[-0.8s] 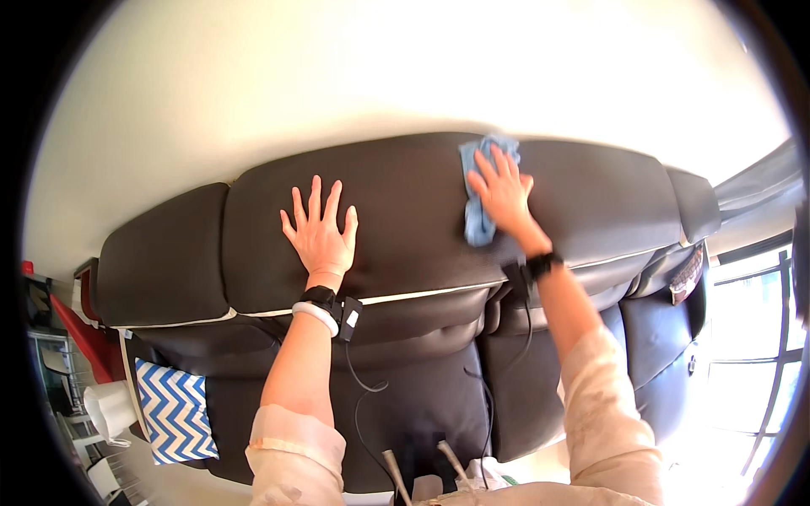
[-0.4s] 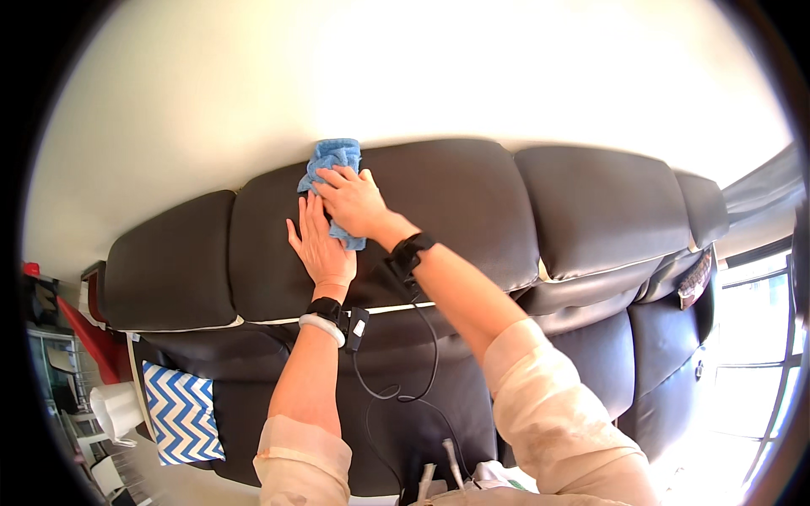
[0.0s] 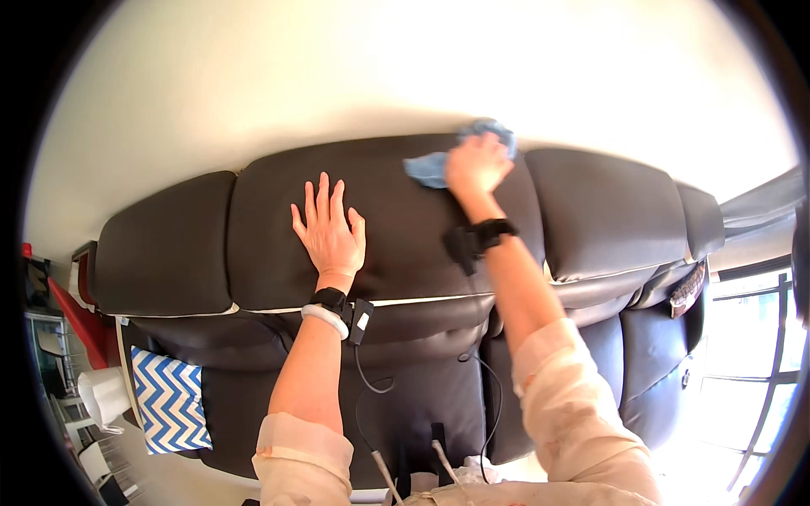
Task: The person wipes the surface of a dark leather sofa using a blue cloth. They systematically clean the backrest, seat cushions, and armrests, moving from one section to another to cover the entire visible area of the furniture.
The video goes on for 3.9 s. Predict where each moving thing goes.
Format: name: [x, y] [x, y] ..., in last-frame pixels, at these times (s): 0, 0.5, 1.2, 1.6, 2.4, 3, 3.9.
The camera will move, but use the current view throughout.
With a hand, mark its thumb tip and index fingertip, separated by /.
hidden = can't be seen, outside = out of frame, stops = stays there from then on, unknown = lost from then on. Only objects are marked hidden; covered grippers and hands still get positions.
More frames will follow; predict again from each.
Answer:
blue cloth: [464, 153] [485, 159] [547, 209] [529, 240] [537, 278] [391, 262] [377, 228]
right hand: [450, 151]/[457, 145] [487, 162]/[490, 150] [526, 218]/[537, 197] [511, 244]/[541, 222] [509, 281]/[540, 262] [377, 318]/[374, 288] [458, 198]/[460, 173]

